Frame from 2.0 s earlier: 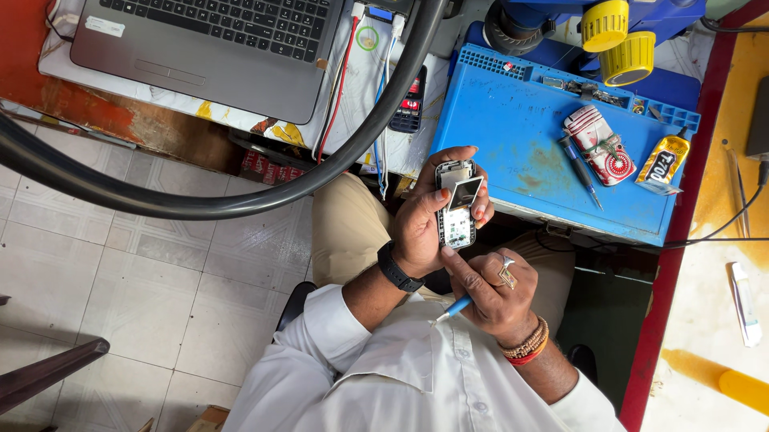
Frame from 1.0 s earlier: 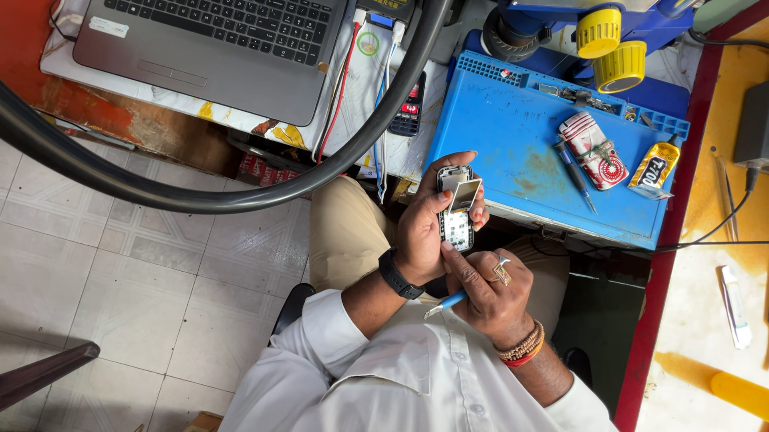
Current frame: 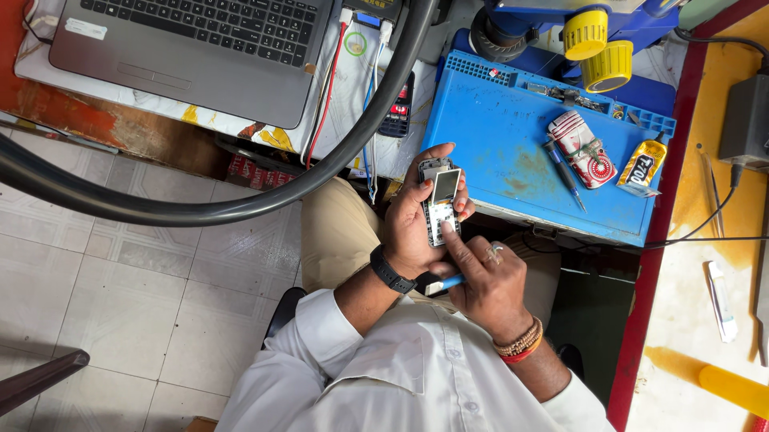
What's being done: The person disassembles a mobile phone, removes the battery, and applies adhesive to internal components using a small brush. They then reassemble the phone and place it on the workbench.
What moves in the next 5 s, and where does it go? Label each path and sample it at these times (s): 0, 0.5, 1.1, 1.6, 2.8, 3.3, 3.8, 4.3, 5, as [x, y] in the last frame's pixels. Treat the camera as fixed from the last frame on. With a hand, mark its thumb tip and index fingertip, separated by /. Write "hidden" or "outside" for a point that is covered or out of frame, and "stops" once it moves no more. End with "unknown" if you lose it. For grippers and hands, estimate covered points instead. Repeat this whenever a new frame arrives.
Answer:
opened keypad phone body with loose screen: [440, 203] [436, 201] [445, 207] [441, 200] [449, 199] [440, 193] [436, 188] [440, 195] [462, 207]
blue-handled metal pry tool: [449, 283] [478, 311] [516, 259] [505, 278] [488, 280] [484, 260] [492, 236] [532, 231] [518, 233]
left hand: [424, 181]/[447, 146] [421, 180]/[445, 144] [426, 183]/[456, 152] [422, 177]/[452, 142] [427, 177]/[455, 141] [419, 172]/[444, 136] [415, 167]/[438, 132] [420, 173]/[444, 139] [448, 188]/[473, 156]
right hand: [432, 268]/[446, 236] [447, 268]/[459, 256] [480, 248]/[499, 236] [469, 258]/[489, 254] [466, 253]/[484, 252] [463, 233]/[481, 234] [460, 225]/[477, 223] [499, 220]/[513, 223] [486, 217]/[499, 219]

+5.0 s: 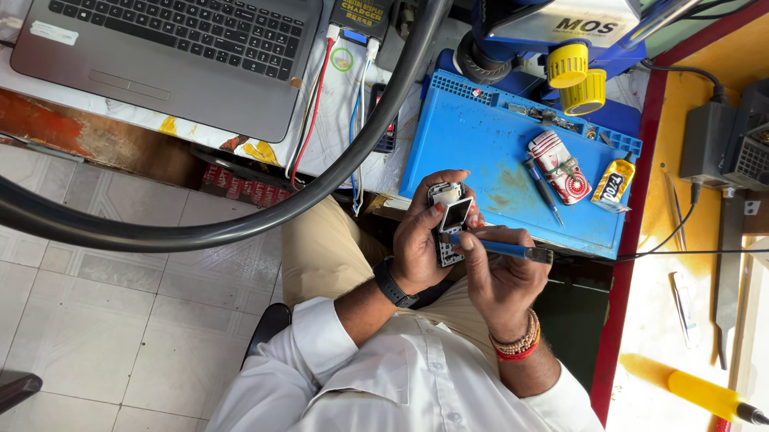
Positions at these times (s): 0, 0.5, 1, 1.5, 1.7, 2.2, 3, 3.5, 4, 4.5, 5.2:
opened keypad phone body with loose screen: [448, 223] [444, 222] [450, 223] [446, 223] [441, 219] [445, 213] [433, 216] [429, 234] [441, 240] [460, 254] [453, 253]
blue-handled metal pry tool: [502, 248] [516, 234] [504, 258] [510, 257] [515, 244] [504, 254] [581, 241] [610, 241] [591, 226] stops
left hand: [436, 205]/[459, 174] [431, 199]/[455, 170] [434, 200]/[459, 170] [431, 202]/[453, 171] [427, 200]/[449, 169] [428, 194]/[448, 164] [413, 197]/[434, 167] [413, 203]/[438, 182] [428, 212]/[454, 187] [461, 233]/[484, 208] [445, 225]/[479, 210]
right hand: [472, 233]/[484, 235] [483, 225]/[494, 227] [475, 240]/[488, 237] [474, 242]/[488, 239] [477, 241]/[490, 241] [474, 245]/[489, 244] [564, 242]/[564, 233] [603, 250]/[613, 245] [586, 221]/[595, 218] [479, 257]/[487, 240] [449, 293]/[469, 287]

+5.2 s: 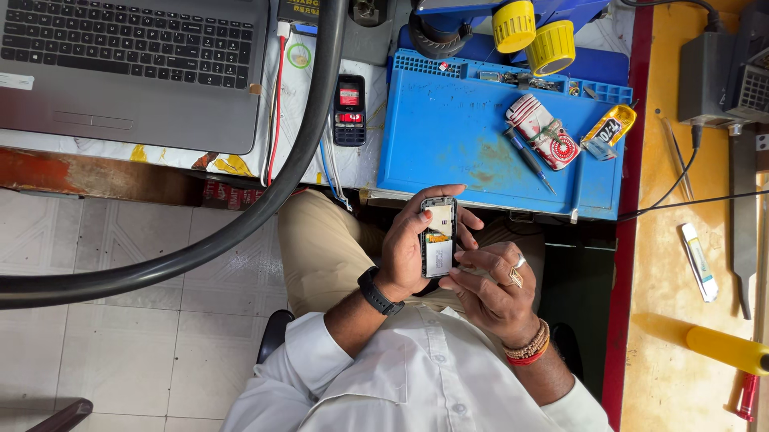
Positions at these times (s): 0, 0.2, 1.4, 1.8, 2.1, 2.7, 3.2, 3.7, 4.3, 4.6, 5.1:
opened keypad phone body with loose screen: [437, 238] [437, 238] [439, 243] [441, 244] [441, 241] [439, 242] [441, 245] [444, 246] [439, 229] [438, 220] [441, 206]
left hand: [424, 210]/[460, 189] [422, 208]/[461, 192] [429, 205]/[461, 201] [428, 203]/[463, 201] [429, 203]/[464, 200] [428, 203]/[462, 202] [432, 206]/[466, 204] [435, 205]/[472, 199] [426, 195]/[463, 179] [424, 191]/[446, 169] [433, 198]/[433, 168]
right hand: [439, 279]/[456, 271] [463, 263]/[468, 257] [449, 234]/[451, 227] [457, 232]/[453, 226] [452, 238]/[446, 231] [448, 247]/[442, 235] [446, 254]/[441, 238] [449, 263]/[448, 243] [464, 246]/[472, 231] [445, 258]/[443, 238] [449, 245]/[453, 226]

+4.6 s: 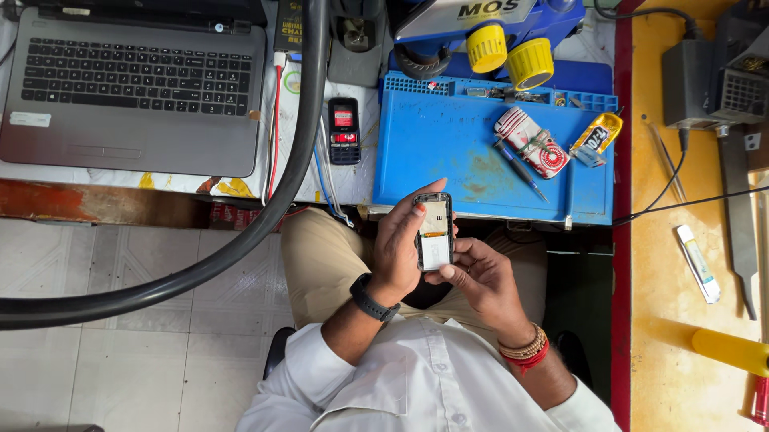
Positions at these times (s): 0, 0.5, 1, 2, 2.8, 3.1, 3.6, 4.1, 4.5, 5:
opened keypad phone body with loose screen: [435, 233] [437, 219] [411, 232] [329, 257] [302, 242] [302, 230] [312, 238] [342, 243] [361, 249] [381, 248]
red phone battery: [344, 126] [344, 126] [344, 126] [344, 126] [343, 123] [341, 123] [349, 131] [391, 207] [393, 249] [385, 266]
black phone front cover: [344, 131] [344, 131] [344, 131] [344, 120] [300, 132] stops
left hand: [419, 205]/[440, 183] [430, 211]/[428, 182] [398, 223]/[395, 193] [315, 253]/[306, 225] [286, 226]/[285, 200] [285, 215]/[284, 179] [293, 199]/[306, 189] [330, 204]/[341, 193] [353, 204]/[364, 199] [373, 203]/[388, 196]
right hand: [444, 270]/[441, 250] [447, 256]/[450, 238] [466, 224]/[464, 227] [344, 145]/[361, 77] [352, 140]/[333, 93] [355, 141]/[333, 92] [363, 133]/[354, 123] [405, 192]/[402, 186] [404, 239]/[405, 222] [389, 265]/[387, 242]

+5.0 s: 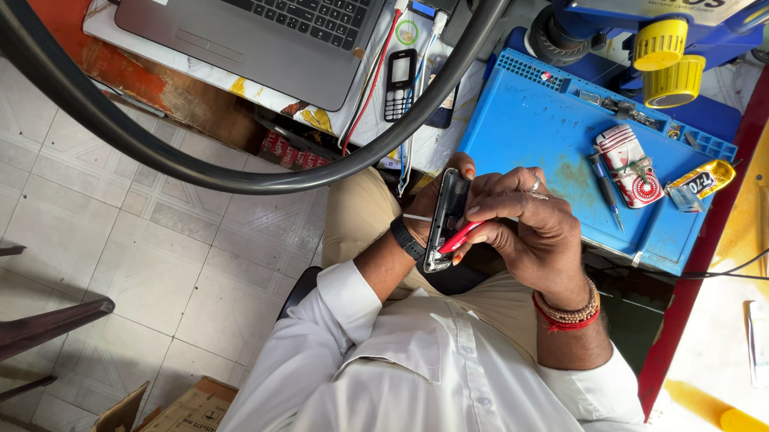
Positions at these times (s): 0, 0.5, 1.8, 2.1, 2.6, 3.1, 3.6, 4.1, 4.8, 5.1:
opened keypad phone body with loose screen: [446, 221] [451, 220] [462, 220] [466, 221] [493, 211] [511, 208] [520, 213] [513, 225] [510, 218] [499, 203]
red phone battery: [460, 236] [463, 242] [466, 237] [472, 237] [500, 229] [530, 219] hidden hidden [573, 167] [573, 167]
left hand: [454, 175]/[471, 172] [461, 182]/[478, 172] [471, 199]/[484, 179] [475, 208]/[490, 177] [490, 201]/[505, 161] [504, 193]/[517, 158] [518, 201]/[525, 174] [515, 210]/[529, 185] [512, 203]/[524, 176] [518, 181]/[524, 168]
right hand: [463, 237]/[470, 214] [467, 243]/[473, 221] [466, 240]/[471, 211] [471, 241]/[479, 211] [504, 238]/[507, 201] [523, 241]/[526, 197] [545, 230]/[541, 207] [531, 225]/[527, 210] [581, 180]/[598, 165] [533, 203]/[550, 169]

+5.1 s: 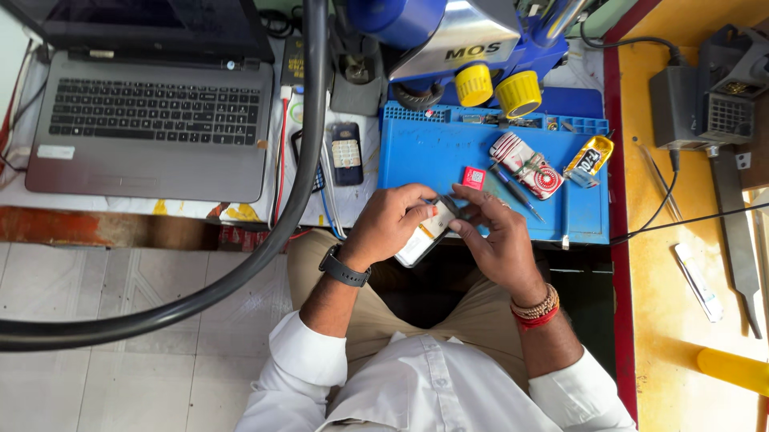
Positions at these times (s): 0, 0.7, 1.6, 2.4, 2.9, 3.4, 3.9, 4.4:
opened keypad phone body with loose screen: [425, 233] [424, 203] [410, 208] [421, 200] [425, 202] [428, 206] [426, 207] [439, 199]
red phone battery: [473, 179] [475, 182] [466, 180] [535, 161] stops
left hand: [434, 208]/[436, 195] [422, 222]/[425, 181] [411, 229]/[405, 186] [418, 220]/[411, 182] [420, 226]/[414, 184] [423, 232]/[416, 191] [418, 230]/[412, 191] [424, 217]/[422, 179]
right hand: [454, 223]/[455, 191] [466, 198]/[491, 171] [465, 195]/[479, 161] [521, 174]/[541, 146] [437, 211]/[447, 199] [437, 211]/[451, 208] [443, 210]/[449, 210] [454, 207]/[460, 208]

